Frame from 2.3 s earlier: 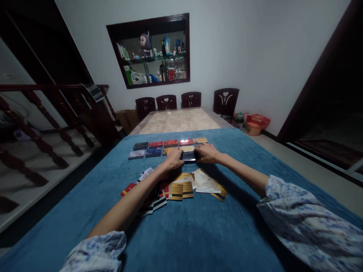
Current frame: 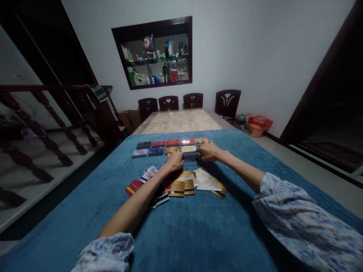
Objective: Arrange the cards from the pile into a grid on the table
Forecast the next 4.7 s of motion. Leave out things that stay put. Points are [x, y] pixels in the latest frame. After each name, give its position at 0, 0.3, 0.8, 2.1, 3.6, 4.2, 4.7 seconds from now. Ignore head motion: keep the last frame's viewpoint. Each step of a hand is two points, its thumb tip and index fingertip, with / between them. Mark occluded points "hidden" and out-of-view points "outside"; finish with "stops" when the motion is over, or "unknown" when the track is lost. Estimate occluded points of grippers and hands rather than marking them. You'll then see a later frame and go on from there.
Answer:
black and gold card with pale back: [207, 179] [207, 179] [207, 179] [208, 179] [210, 174] stops
left hand: [183, 161]/[184, 159] [184, 163]/[186, 161] [196, 174]/[199, 173] [206, 190]/[201, 189] [198, 178]/[207, 170] [199, 178]/[206, 167] [201, 180]/[205, 167]
right hand: [200, 158]/[198, 156] [205, 157]/[204, 160] [215, 174]/[212, 171] [218, 191]/[215, 185] [221, 179]/[212, 168] [221, 177]/[211, 164] [220, 178]/[213, 164]

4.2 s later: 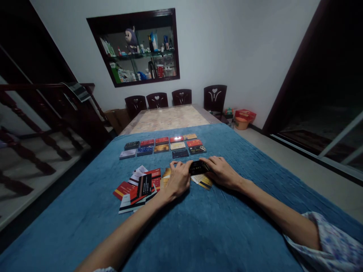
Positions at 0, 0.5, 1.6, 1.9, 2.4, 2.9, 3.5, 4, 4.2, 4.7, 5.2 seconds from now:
black and gold card with pale back: [198, 167] [198, 167] [197, 153] [197, 150] [197, 149] [198, 150] [199, 150] [199, 150] [197, 151] stops
left hand: [187, 173]/[194, 162] [189, 176]/[192, 163] [189, 161]/[192, 153] [189, 157]/[191, 150] [191, 155]/[192, 150] [191, 155]/[192, 151] [192, 157]/[194, 150] [192, 155]/[193, 151] [186, 152]/[189, 150] [170, 153]/[174, 155] [147, 167]/[154, 168]
right hand: [208, 171]/[198, 160] [207, 172]/[200, 159] [205, 157]/[200, 149] [204, 154]/[199, 146] [203, 153]/[199, 145] [203, 154]/[199, 147] [204, 153]/[200, 148] [204, 154]/[200, 146] [202, 150]/[200, 145] [201, 143]/[200, 145] [191, 148]/[188, 151]

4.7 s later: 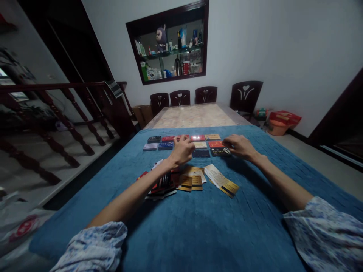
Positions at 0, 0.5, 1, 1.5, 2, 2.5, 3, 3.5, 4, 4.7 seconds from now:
black card with white lettering: [163, 182] [163, 182] [162, 180] [158, 182] [160, 177] [160, 176] [158, 175] [155, 174] [156, 169] [157, 168]
left hand: [191, 150]/[194, 152] [167, 161]/[173, 162] [156, 175]/[169, 173] [153, 179]/[170, 175] [157, 180]/[169, 173] [161, 181]/[165, 178] [160, 179]/[163, 179] [154, 172]/[161, 172] [153, 168]/[159, 165] [153, 172]/[160, 164]
right hand: [226, 144]/[223, 146] [214, 148]/[210, 151] [181, 162]/[179, 164] [171, 176]/[171, 175] [166, 184]/[169, 174] [167, 182]/[168, 174] [172, 180]/[173, 176] [170, 168]/[174, 171] [173, 165]/[168, 164] [174, 170]/[166, 163]

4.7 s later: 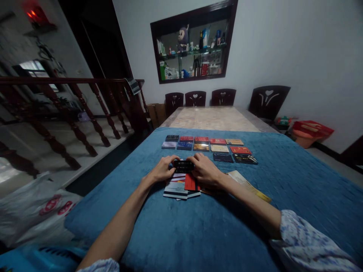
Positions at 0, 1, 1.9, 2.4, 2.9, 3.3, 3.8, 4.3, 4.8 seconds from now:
black card with white lettering: [183, 165] [183, 166] [181, 161] [176, 151] [173, 140] [172, 137] stops
left hand: [173, 169]/[180, 162] [174, 172]/[179, 162] [171, 166]/[178, 158] [167, 156]/[174, 149] [165, 146]/[170, 140] [165, 141]/[170, 137] stops
right hand: [194, 170]/[187, 162] [192, 173]/[188, 162] [188, 168]/[188, 160] [182, 158]/[182, 151] [178, 147]/[179, 141] [177, 141]/[178, 137] [177, 139]/[178, 136] [176, 142]/[178, 138] [176, 142]/[178, 138]

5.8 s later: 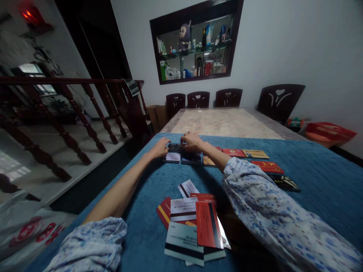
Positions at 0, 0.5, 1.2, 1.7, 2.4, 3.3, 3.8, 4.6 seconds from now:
red card with black stripe: [209, 224] [209, 224] [209, 224] [208, 223] [201, 210] [199, 212] [194, 203] [191, 194]
left hand: [167, 149]/[172, 143] [170, 156]/[173, 157] [180, 182]/[184, 183] [187, 196]/[192, 200] [193, 209]/[193, 209] [188, 217]/[189, 219] [179, 202]/[187, 202] [180, 198]/[190, 191]
right hand: [181, 147]/[181, 144] [188, 154]/[187, 155] [197, 181]/[194, 182] [213, 201]/[199, 206] [211, 207]/[202, 202] [210, 212]/[205, 208] [208, 197]/[202, 198] [207, 193]/[198, 183]

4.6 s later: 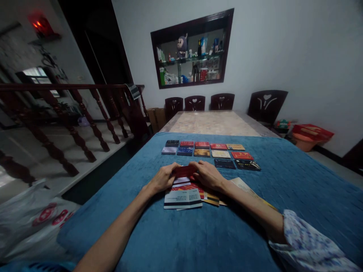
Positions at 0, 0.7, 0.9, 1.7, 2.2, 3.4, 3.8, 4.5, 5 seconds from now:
red card with black stripe: [183, 172] [184, 169] [184, 168] [188, 166] [192, 164] [201, 145] stops
left hand: [175, 175]/[182, 170] [176, 174]/[182, 165] [175, 175]/[182, 163] [180, 173]/[184, 161] [184, 170]/[188, 160] [195, 149]/[197, 144] stops
right hand: [195, 174]/[189, 166] [195, 174]/[188, 163] [194, 174]/[188, 162] [197, 172]/[192, 159] [200, 171]/[197, 160] [208, 149]/[207, 144] stops

